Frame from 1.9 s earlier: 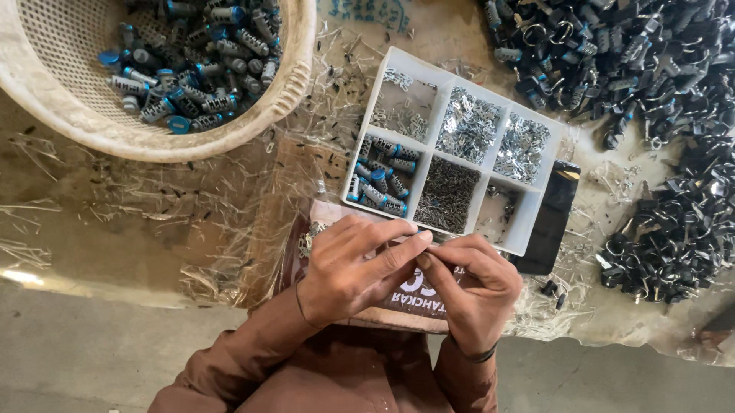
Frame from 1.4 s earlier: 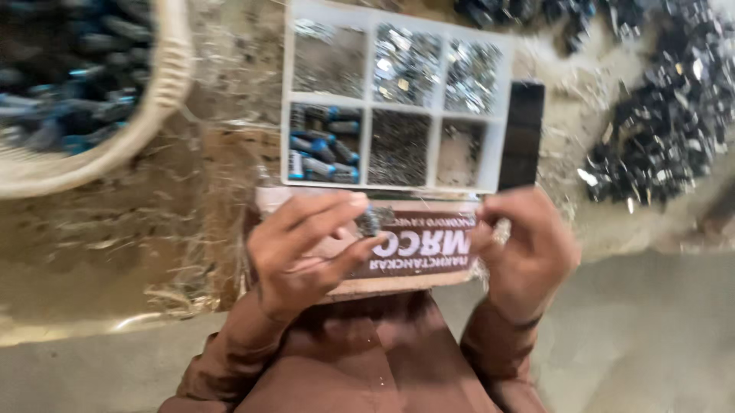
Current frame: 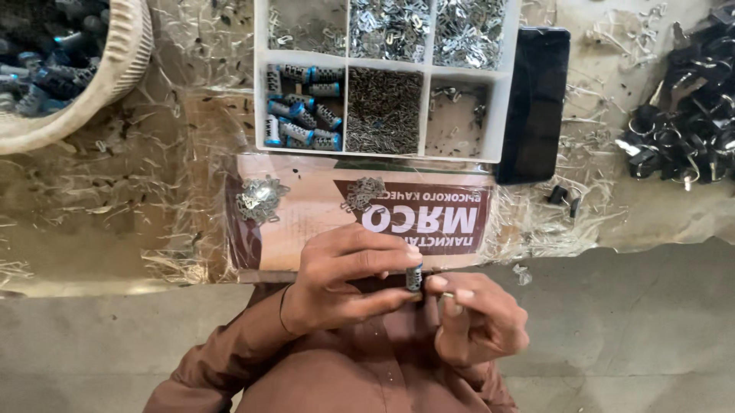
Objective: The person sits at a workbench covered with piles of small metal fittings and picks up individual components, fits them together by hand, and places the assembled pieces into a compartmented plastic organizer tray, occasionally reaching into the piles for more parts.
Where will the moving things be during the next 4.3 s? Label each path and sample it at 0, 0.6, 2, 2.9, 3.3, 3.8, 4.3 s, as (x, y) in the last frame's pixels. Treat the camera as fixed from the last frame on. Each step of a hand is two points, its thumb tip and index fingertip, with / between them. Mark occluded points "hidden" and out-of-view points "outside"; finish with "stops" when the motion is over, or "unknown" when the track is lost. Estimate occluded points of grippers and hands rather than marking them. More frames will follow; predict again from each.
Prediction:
grey lock cylinder with blue cap: (413, 276) (414, 279) (415, 269) (417, 268) (415, 253) (392, 244) (376, 242)
key with black head: (560, 196) (560, 196) (560, 196) (560, 196) (479, 273) (424, 245) (407, 239)
left hand: (405, 292)/(412, 256) (405, 293)/(415, 260) (404, 283)/(414, 246) (411, 271)/(425, 254) (411, 259)/(422, 241) (377, 253)/(382, 237) (372, 254)/(358, 232)
right hand: (450, 284)/(461, 281) (426, 283)/(437, 266) (427, 271)/(434, 266) (549, 212)/(573, 198) (460, 279)/(481, 264) (426, 256)/(427, 236) (398, 252)/(402, 231)

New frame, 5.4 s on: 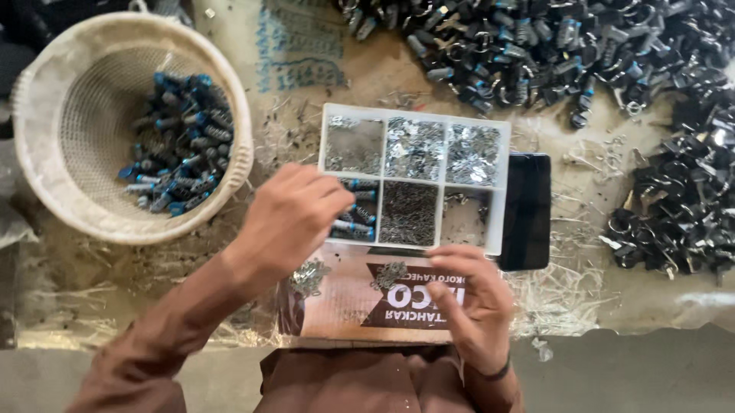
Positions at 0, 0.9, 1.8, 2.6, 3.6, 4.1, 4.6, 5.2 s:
grey lock cylinder with blue cap: hidden (413, 258) (403, 221) (384, 210) (395, 219) (395, 224) (391, 217) (395, 221)
left hand: (337, 214)/(344, 206) (404, 288)/(407, 254) (400, 237)/(398, 198) (386, 225)/(379, 192) (392, 233)/(393, 204) (394, 234)/(395, 207) (394, 230)/(394, 199) (398, 234)/(393, 201)
right hand: (435, 280)/(436, 255) (419, 265)/(427, 258) (418, 235)/(423, 217) (422, 201)/(427, 197) (416, 219)/(416, 215) (410, 222)/(412, 217) (419, 196)/(422, 194) (411, 215)/(413, 209)

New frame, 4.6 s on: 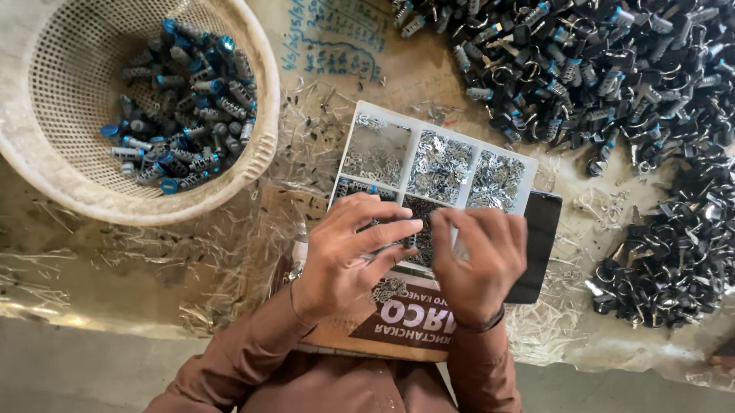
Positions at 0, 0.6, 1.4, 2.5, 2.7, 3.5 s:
right hand: (434, 218)/(439, 217) (423, 236)/(428, 232) (437, 240)/(435, 233) (421, 231)/(426, 227) (422, 234)/(427, 231) (425, 237)/(427, 235)

